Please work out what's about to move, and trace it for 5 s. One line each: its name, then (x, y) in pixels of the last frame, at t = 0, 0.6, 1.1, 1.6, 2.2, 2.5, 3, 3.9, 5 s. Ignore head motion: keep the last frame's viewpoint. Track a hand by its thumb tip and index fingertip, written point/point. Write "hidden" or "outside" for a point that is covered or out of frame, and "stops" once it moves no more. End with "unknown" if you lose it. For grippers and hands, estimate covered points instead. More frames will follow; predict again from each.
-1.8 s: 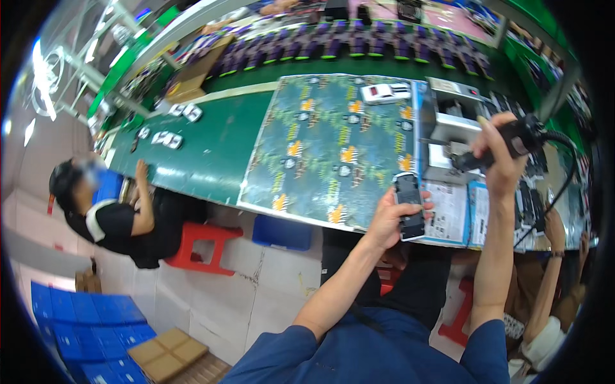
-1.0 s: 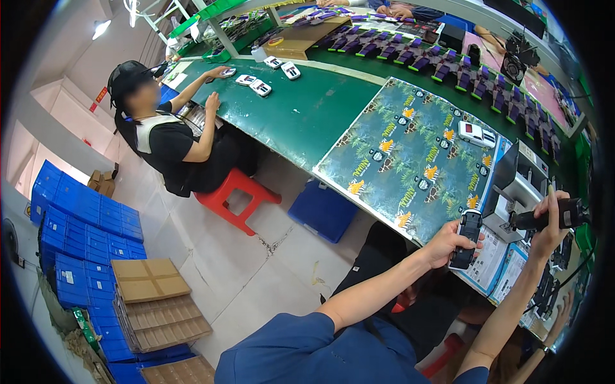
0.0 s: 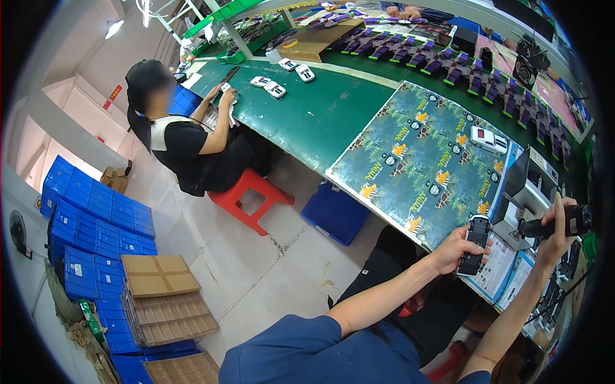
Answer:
black electric screwdriver: (559, 224) (558, 224) (562, 214) (540, 277) (537, 274) (540, 279) (542, 293) (538, 296) hidden
white toy car with black underside: (473, 246) (475, 243) (492, 241) (498, 244) (501, 248) (503, 252) (513, 253) (357, 101) (357, 101)
left hand: (479, 252)/(488, 228) (479, 250)/(488, 228) (474, 239)/(480, 219) (476, 250)/(480, 223) (477, 249)/(483, 232) (476, 249)/(483, 234) (488, 242)/(493, 226) (406, 185)/(402, 163) (530, 301)/(532, 286)
right hand: (558, 203)/(557, 203) (557, 203)/(557, 202) (549, 193)/(551, 196) (536, 274)/(534, 262) (514, 269)/(520, 263) (512, 283)/(520, 268) (523, 315)/(534, 286) (538, 306)/(541, 287) unknown

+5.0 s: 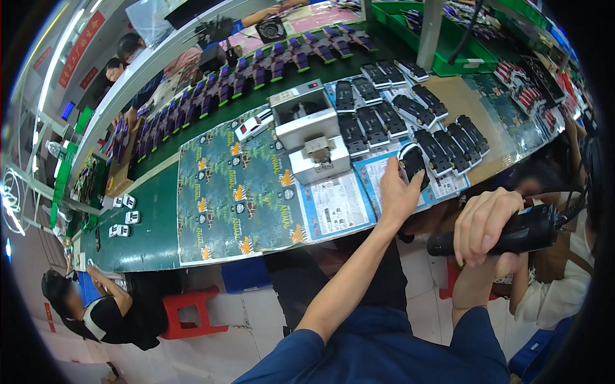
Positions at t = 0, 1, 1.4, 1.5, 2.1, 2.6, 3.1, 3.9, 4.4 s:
black electric screwdriver: (500, 235) (307, 110) (309, 157) (299, 163) (292, 170) (298, 170) (337, 116) (310, 186) (301, 192)
white toy car with black underside: (412, 165) (285, 212) (285, 216) (284, 215) (281, 220) (285, 220) (285, 216) stops
left hand: (420, 175)/(406, 165) (296, 200)/(302, 195) (301, 201)/(304, 196) (302, 200)/(303, 193) (304, 203)/(306, 196) (307, 204)/(309, 196) (300, 214)/(293, 191) (297, 212)/(285, 186) (297, 212)/(287, 186)
right hand: (499, 281)/(491, 247) (273, 117)/(284, 122) (293, 147)/(295, 146) (276, 161)/(283, 156) (255, 193)/(267, 183) (263, 193)/(275, 183) (303, 114)/(310, 112) (295, 189)/(298, 182) (276, 206)/(284, 199)

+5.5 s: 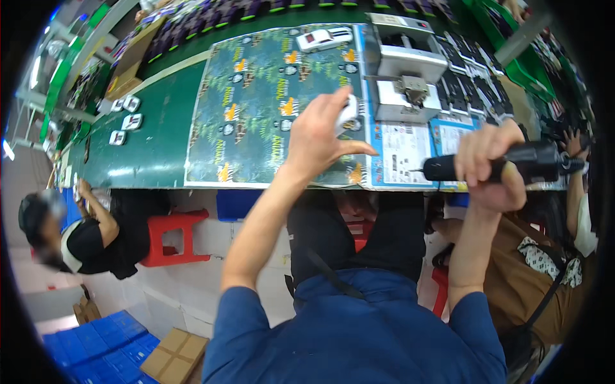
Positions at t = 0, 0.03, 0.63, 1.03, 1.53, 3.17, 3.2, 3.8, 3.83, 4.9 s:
black electric screwdriver: (500, 165) (500, 167) (474, 155) (503, 186) (558, 235) (448, 52) (447, 50) (469, 108) (465, 111) (459, 143)
white toy car with black underside: (346, 111) (344, 112) (141, 116) stops
white toy car with black underside: hidden hidden hidden hidden (496, 142) (357, 155) (357, 155) (361, 158) (360, 158) (364, 163)
left hand: (372, 143)/(351, 89) (362, 146)/(347, 92) (229, 142)/(204, 119) (241, 141)/(228, 127) (483, 145)/(472, 128) (359, 141)/(361, 137) (359, 140)/(360, 137) (360, 139)/(365, 136) (358, 140)/(363, 137) (370, 148)/(371, 142)
right hand: (513, 171)/(496, 150) (513, 174)/(498, 153) (500, 159)/(487, 142) (520, 191)/(509, 170) (552, 270)/(556, 235) (413, 32)/(422, 44) (407, 26)/(417, 46) (441, 96)/(435, 83) (443, 97)/(437, 85) (456, 137)/(449, 117)

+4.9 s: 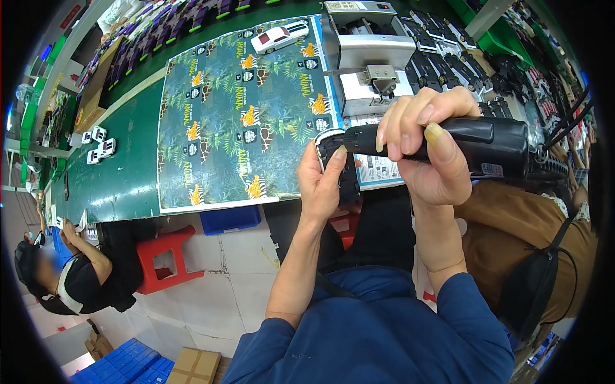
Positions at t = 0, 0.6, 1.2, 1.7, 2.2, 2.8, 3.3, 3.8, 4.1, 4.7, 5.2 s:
black electric screwdriver: (442, 144) (410, 129) (479, 80) (414, 36) (437, 132) (462, 142) (452, 167) (483, 148) (451, 124) (455, 127) (529, 192)
white toy car with black underside: (338, 166) (338, 168) (316, 157) (314, 161) (317, 154) (332, 156) (340, 139) (160, 145) (130, 140) (98, 137) (98, 137)
left hand: (343, 149)/(343, 142) (345, 146)/(345, 140) (324, 161)/(309, 123) (318, 166)/(303, 119) (325, 154)/(305, 114) (332, 156)/(329, 127) (340, 108)/(348, 108) (188, 153)/(174, 125) (151, 139)/(141, 126) (130, 149)/(117, 149) (332, 175)/(336, 166)
right hand: (438, 137)/(427, 113) (392, 147)/(393, 117) (465, 55)/(461, 46) (366, 14)/(380, 33) (406, 133)/(401, 127) (424, 181)/(420, 147) (458, 206)/(440, 157) (517, 160)/(502, 133) (493, 127)/(474, 105) (503, 119)/(485, 101) (540, 231)/(537, 187)

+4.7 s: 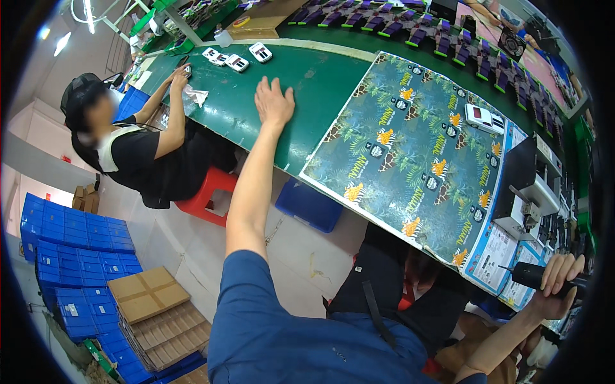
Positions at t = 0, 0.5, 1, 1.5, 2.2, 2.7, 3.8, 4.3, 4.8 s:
black electric screwdriver: (550, 280) hidden hidden hidden (574, 242) (573, 228) (557, 262) (542, 225) (563, 271)
white toy car with black underside: hidden hidden (551, 293) (548, 297) (510, 275) (508, 272) (507, 277) (506, 299) (513, 287)
left hand: (290, 91)/(276, 80) (470, 260)/(480, 257) (549, 281)/(549, 259) (542, 289)/(545, 272) (485, 247)/(487, 240) (486, 253)/(490, 245) (486, 259)/(491, 247) (478, 243)/(479, 234) (480, 243)/(483, 238)

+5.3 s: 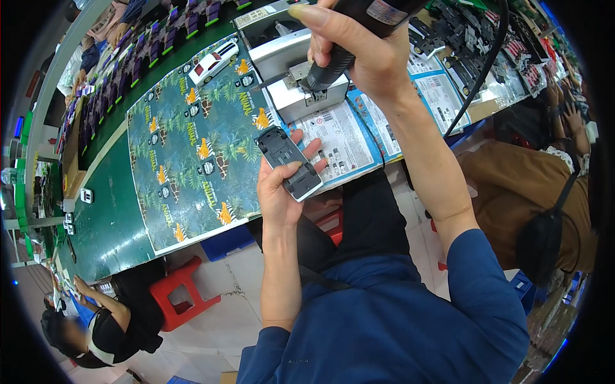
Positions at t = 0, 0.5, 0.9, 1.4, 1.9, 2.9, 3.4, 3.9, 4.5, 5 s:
black electric screwdriver: (357, 34) (372, 68) (366, 139) (357, 123) (356, 129) (420, 144) (495, 188) (479, 191) (507, 141) (452, 93)
white toy car with black underside: (288, 163) (280, 166) (275, 170) (274, 170) (269, 168) (90, 194) (90, 194) hidden hidden hidden
white toy car with black underside: (472, 81) (472, 81) (472, 81) (472, 81) (472, 81) (472, 81) (472, 81) (454, 78) (449, 90) (329, 179)
left hand: (295, 168)/(286, 133) (300, 164)/(281, 133) (300, 162)/(282, 131) (287, 150)/(287, 125) (273, 145)/(287, 126) (150, 205)/(135, 194) (389, 133)/(393, 115) (454, 73)/(426, 53) (443, 90)/(427, 71) (289, 147)/(303, 143)
right hand: (301, 9)/(319, 20) (336, 43)/(332, 57) (332, 156)/(336, 138) (300, 177)/(314, 151) (300, 190)/(307, 159) (440, 170)/(422, 134) (461, 265)/(453, 221) (482, 256)/(473, 229) (498, 198)/(485, 172) (428, 127)/(421, 118)

